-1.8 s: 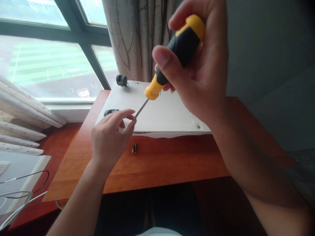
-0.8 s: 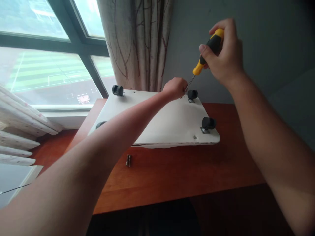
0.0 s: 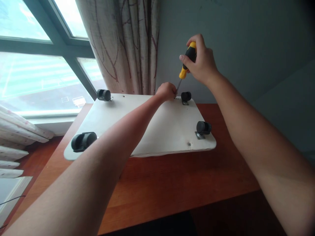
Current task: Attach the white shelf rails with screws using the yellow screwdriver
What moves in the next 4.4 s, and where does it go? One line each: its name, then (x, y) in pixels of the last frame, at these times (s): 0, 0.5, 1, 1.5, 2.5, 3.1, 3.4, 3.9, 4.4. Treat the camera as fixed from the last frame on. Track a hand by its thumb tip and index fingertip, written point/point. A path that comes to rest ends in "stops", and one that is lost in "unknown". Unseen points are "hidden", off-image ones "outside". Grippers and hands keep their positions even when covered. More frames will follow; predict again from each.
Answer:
left hand: (174, 96)/(176, 94) (163, 117)/(161, 114) (152, 137)/(155, 135) stops
right hand: (181, 57)/(186, 48) (187, 62)/(189, 45) (186, 59)/(189, 46) (186, 63)/(191, 50) (180, 60)/(188, 53) (182, 59)/(190, 52) (181, 59)/(185, 53) (182, 62)/(188, 54) (181, 65)/(190, 54)

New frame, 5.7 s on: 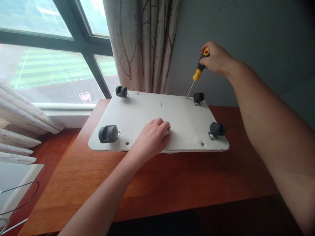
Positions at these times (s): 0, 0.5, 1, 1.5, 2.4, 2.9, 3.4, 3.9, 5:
right hand: (199, 63)/(199, 54) (201, 64)/(204, 56) (199, 64)/(205, 54) (201, 61)/(206, 55) (200, 63)/(208, 55) (204, 62)/(206, 52) (198, 61)/(200, 52) (199, 64)/(198, 54) (201, 65)/(205, 54)

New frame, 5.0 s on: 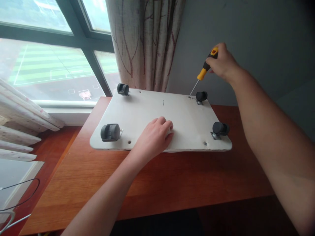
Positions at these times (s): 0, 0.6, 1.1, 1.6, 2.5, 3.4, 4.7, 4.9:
yellow and black screwdriver: (204, 70) (202, 71) (205, 71) (204, 71) (214, 60) (219, 117) (194, 136) (194, 138)
left hand: (170, 133)/(172, 131) (170, 133)/(172, 131) (170, 134)/(171, 131) (170, 133)/(171, 130) (170, 133)/(171, 130) (139, 165)/(142, 166) (130, 167)/(127, 172) (130, 166)/(127, 171)
right hand: (205, 63)/(209, 52) (201, 64)/(208, 52) (202, 64)/(213, 53) (205, 63)/(214, 55) (211, 52)/(224, 41) (234, 110)/(242, 100) (203, 133)/(210, 119) (202, 134)/(209, 120)

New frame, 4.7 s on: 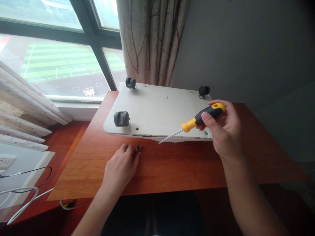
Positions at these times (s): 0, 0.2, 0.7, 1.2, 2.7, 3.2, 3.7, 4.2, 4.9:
yellow and black screwdriver: (195, 121) (195, 122) (194, 122) (192, 121) (150, 86) (137, 85) (120, 81) (122, 80) (135, 83)
dark metal screw: (138, 148) (138, 148) (126, 140) (138, 128) (136, 130) (135, 129) (139, 129) (141, 129) (147, 129)
left hand: (137, 152)/(133, 156) (136, 151)/(134, 155) (127, 142)/(128, 138) (134, 126)/(135, 125) (146, 105)/(144, 90) (139, 104)/(135, 91) (133, 103)/(119, 73) (138, 89)/(123, 71) (144, 101)/(125, 49)
right hand: (203, 117)/(210, 106) (202, 118)/(209, 107) (202, 116)/(208, 107) (199, 115)/(204, 104) (135, 82)/(150, 61) (113, 90)/(134, 58) (193, 113)/(192, 105) (209, 140)/(205, 134) (226, 140)/(225, 135)

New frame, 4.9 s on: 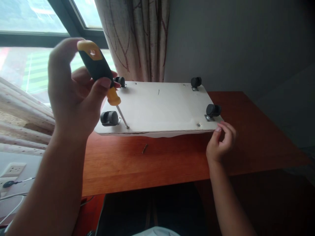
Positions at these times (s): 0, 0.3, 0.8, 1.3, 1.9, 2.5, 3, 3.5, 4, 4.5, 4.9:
yellow and black screwdriver: (104, 81) (102, 81) (100, 81) (97, 81) (93, 84) (101, 85) (96, 83) (96, 85) (97, 89) (99, 88) (100, 87)
right hand: (219, 130)/(217, 125) (211, 132)/(209, 128) (184, 135)/(180, 129) (186, 135)/(180, 129) stops

